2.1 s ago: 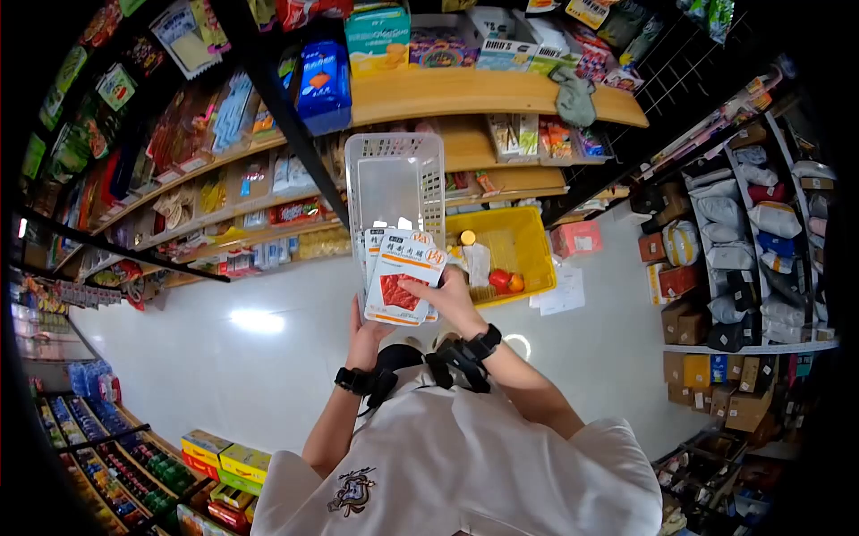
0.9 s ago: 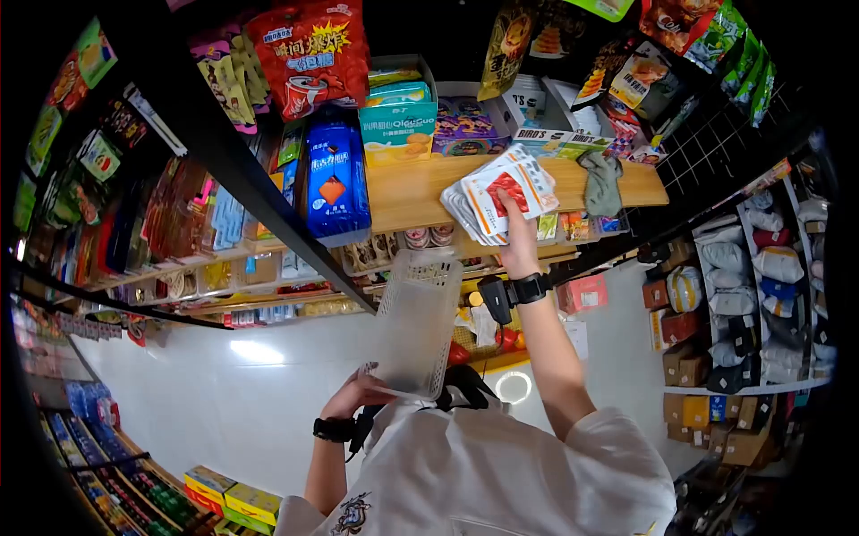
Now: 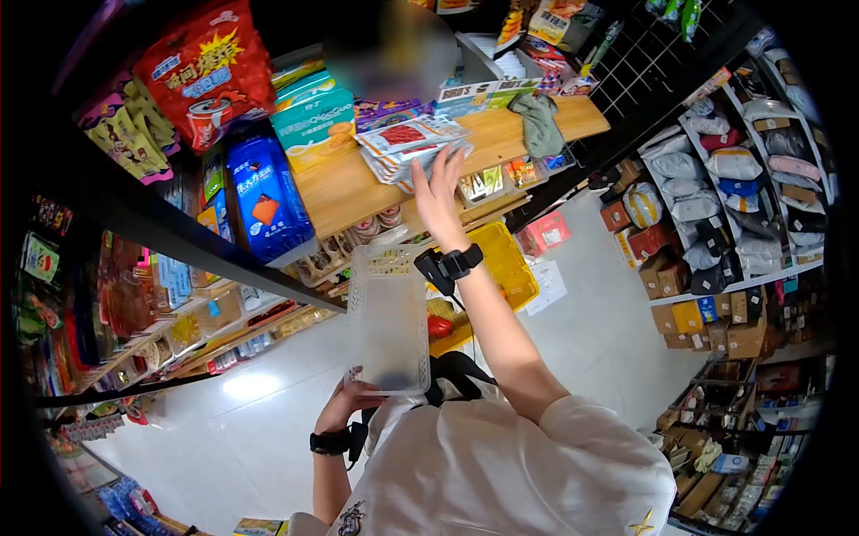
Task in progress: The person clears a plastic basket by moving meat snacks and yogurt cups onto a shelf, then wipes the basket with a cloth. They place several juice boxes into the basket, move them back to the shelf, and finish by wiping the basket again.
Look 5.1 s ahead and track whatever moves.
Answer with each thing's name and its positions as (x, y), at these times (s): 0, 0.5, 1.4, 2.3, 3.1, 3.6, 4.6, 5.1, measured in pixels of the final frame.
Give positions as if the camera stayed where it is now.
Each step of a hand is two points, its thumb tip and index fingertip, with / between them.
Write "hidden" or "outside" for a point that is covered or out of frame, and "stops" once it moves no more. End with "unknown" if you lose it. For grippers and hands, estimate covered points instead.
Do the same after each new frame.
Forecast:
clear plastic basket: (391, 319) (432, 320) (519, 305) (484, 413) (494, 363) (545, 299) (580, 262) (534, 327)
gray-green cloth: (538, 123) (536, 115) (492, 352) (508, 371) (518, 309) (572, 244) (603, 213) (531, 264)
left hand: (361, 385)/(361, 370) (419, 399)/(405, 373) (500, 382)/(481, 356) (441, 471)/(427, 437) (452, 460)/(422, 409) (519, 408)/(486, 356) (547, 361)/(514, 319) (483, 409)/(453, 363)
right hand: (414, 164)/(454, 145) (530, 140)/(528, 132) (498, 373)/(484, 348) (735, 513)/(745, 499) (669, 496)/(661, 489) (702, 433)/(701, 419) (711, 395)/(724, 369) (543, 319)/(530, 296)

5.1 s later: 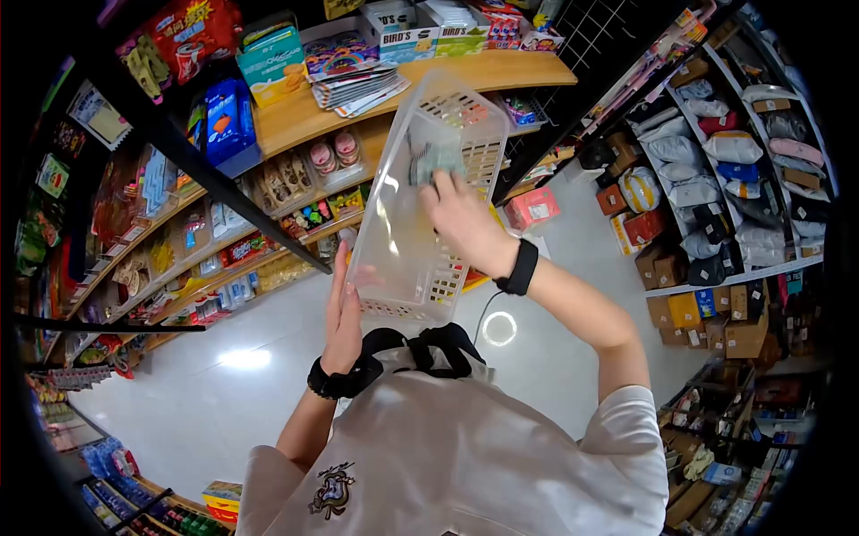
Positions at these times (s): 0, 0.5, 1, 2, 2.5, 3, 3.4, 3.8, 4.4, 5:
clear plastic basket: (423, 208) (385, 239) (384, 267) (515, 203) (557, 207) (548, 230) (497, 222) (409, 294) (300, 299) (246, 270)
gray-green cloth: (435, 158) (353, 314) (371, 305) (507, 233) (563, 242) (554, 256) (509, 267) (430, 337) (355, 345) (315, 353)
left hand: (353, 284)/(341, 244) (299, 331)/(308, 295) (274, 340)/(287, 292) (376, 267)/(399, 230) (453, 268)/(446, 223) (451, 303)/(413, 239) (402, 322)/(400, 267) (359, 358)/(376, 299) (288, 366)/(279, 305) (297, 382)/(248, 298)
right hand: (450, 216)/(431, 188) (381, 336)/(364, 327) (381, 335)/(378, 327) (533, 270)/(516, 244) (589, 267)/(575, 256) (582, 285)/(562, 280) (544, 302)/(533, 296) (492, 353)/(447, 346) (381, 377)/(369, 355) (330, 366)/(306, 341)

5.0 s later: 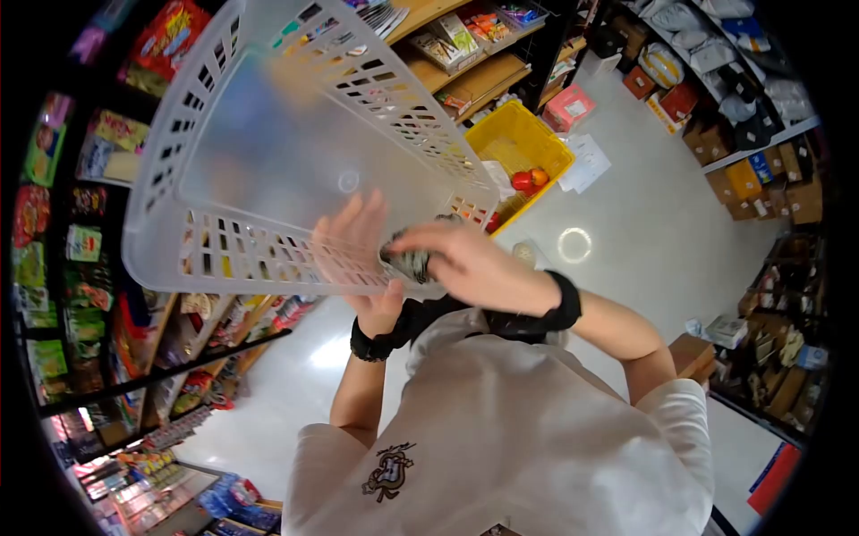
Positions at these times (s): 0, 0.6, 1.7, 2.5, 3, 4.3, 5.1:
clear plastic basket: (315, 167) (441, 77) (490, 103) (398, 144) (369, 211) (361, 187) (436, 221)
gray-green cloth: (413, 255) (489, 123) (548, 86) (518, 76) (305, 137) (511, 112) (519, 79)
left hand: (404, 272)/(324, 206) (497, 152)/(402, 126) (546, 188)/(491, 147) (425, 226)/(355, 185) (364, 275)/(315, 242) (368, 199)/(356, 178) (446, 166)/(436, 152)
right hand: (434, 263)/(399, 244) (518, 182)/(483, 160) (565, 90)/(541, 82) (556, 54)/(529, 26) (355, 136)/(326, 123) (501, 122)/(472, 118) (486, 123)/(452, 114)

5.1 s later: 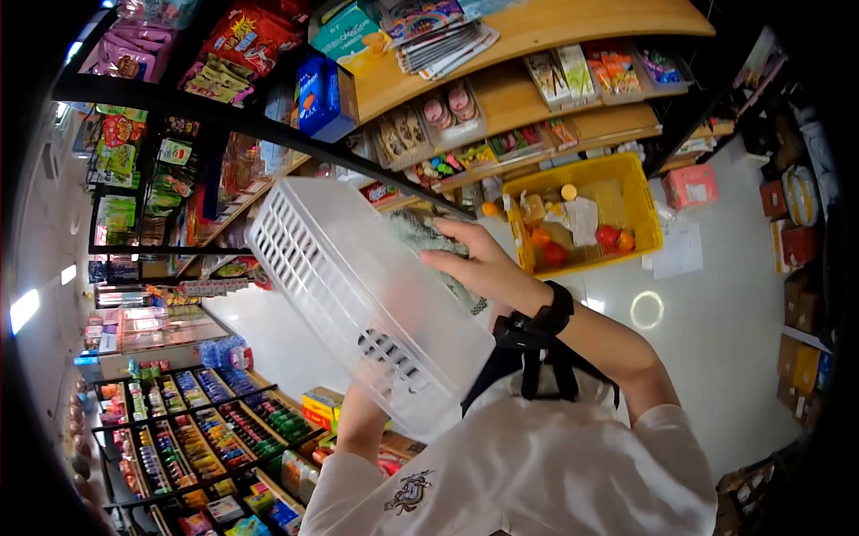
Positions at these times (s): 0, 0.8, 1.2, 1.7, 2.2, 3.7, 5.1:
clear plastic basket: (373, 301) (331, 283) (405, 300) (350, 289) (315, 269) (409, 242) (400, 187)
stack of meat snack packets: (446, 50) (446, 50) (446, 50) (446, 50) (446, 50) (446, 50) (427, 57)
gray-green cloth: (436, 248) (381, 311) (353, 217) (340, 232) (251, 214) (604, 6) (604, 6)
left hand: (404, 260)/(424, 232) (390, 269)/(400, 244) (446, 284)/(444, 262) (392, 278)/(395, 263) (338, 247)/(342, 232) (385, 266)/(395, 266) (377, 206)/(386, 199)
right hand: (418, 259)/(406, 229) (424, 366)/(374, 354) (390, 301)/(339, 276) (381, 259)/(330, 240) (257, 218)/(242, 198) (515, 17)/outside (395, 36)/(439, 29)

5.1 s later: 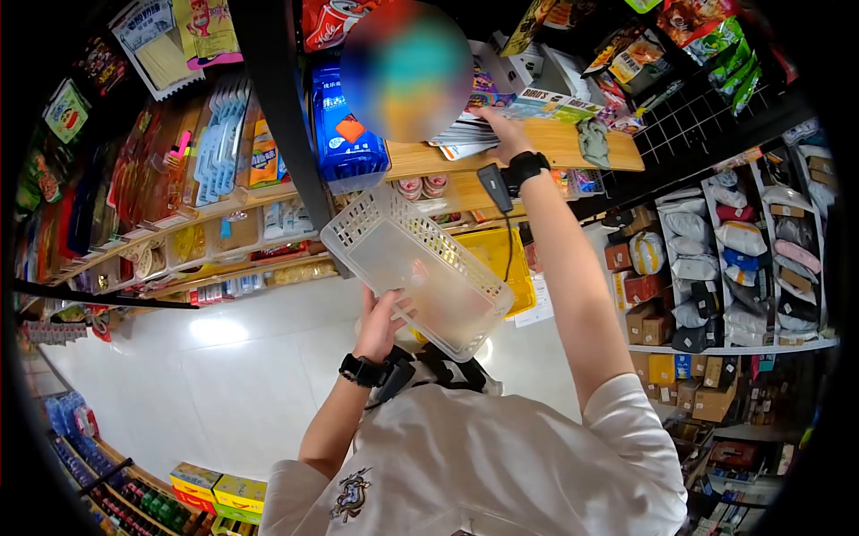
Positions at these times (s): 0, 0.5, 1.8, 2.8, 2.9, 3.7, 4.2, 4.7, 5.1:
clear plastic basket: (416, 272) (415, 274) (488, 319) (473, 166) (477, 158) (463, 134) stops
stack of meat snack packets: (464, 134) (456, 122) (518, 359) (521, 187) (521, 174) (508, 131) stops
basket of pink yogurt cups: (423, 186) (423, 186) (423, 186) (423, 186) (423, 186) (423, 186) (423, 186) (464, 203) (498, 259)
left hand: (397, 293)/(386, 280) (399, 298)/(370, 274) (490, 346)/(470, 324) (476, 192)/(483, 192) (477, 179)/(489, 184) (479, 164)/(473, 171) (440, 315)/(436, 307) (436, 313)/(432, 305) (432, 241)/(442, 245)
right hand: (471, 106)/(486, 113) (461, 105)/(461, 106) (534, 364)/(542, 316) (580, 178)/(561, 176) (577, 160)/(557, 159) (568, 160)/(580, 146) (436, 205)/(434, 207) (489, 224)/(480, 224) (545, 292)/(533, 289)

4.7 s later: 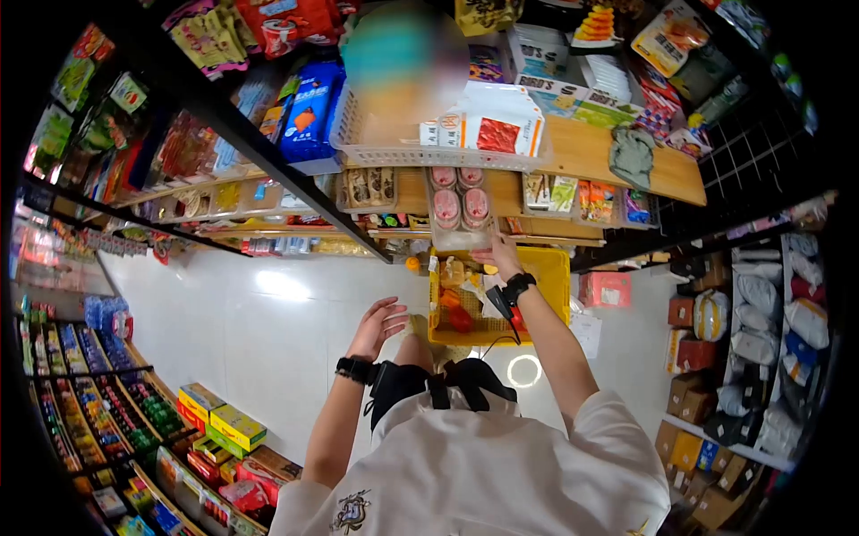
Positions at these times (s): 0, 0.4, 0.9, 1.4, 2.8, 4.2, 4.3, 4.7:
gray-green cloth: (631, 155) (631, 155) (631, 155) (653, 178) (646, 256) (571, 358) (569, 350) (530, 372)
basket of pink yogurt cups: (459, 204) (463, 268) (479, 264) (561, 290) (625, 151) stops
basket of green and white boxes: (549, 194) (549, 194) (549, 194) (549, 194) (552, 193) (511, 249) (500, 270) (465, 311)
left hand: (390, 307)/(395, 299) (404, 235)/(424, 242) (395, 259)/(421, 258) (477, 319)/(490, 307) (551, 214)/(539, 214) (479, 312)/(484, 304) (468, 341)/(469, 324) (445, 393)/(444, 372)
right hand: (492, 233)/(488, 231) (527, 323)/(519, 315) (611, 247)/(607, 236) (670, 177)/(668, 178) (668, 236)/(679, 220) (583, 336)/(575, 336) (579, 325)/(571, 326) (514, 362)/(515, 322)

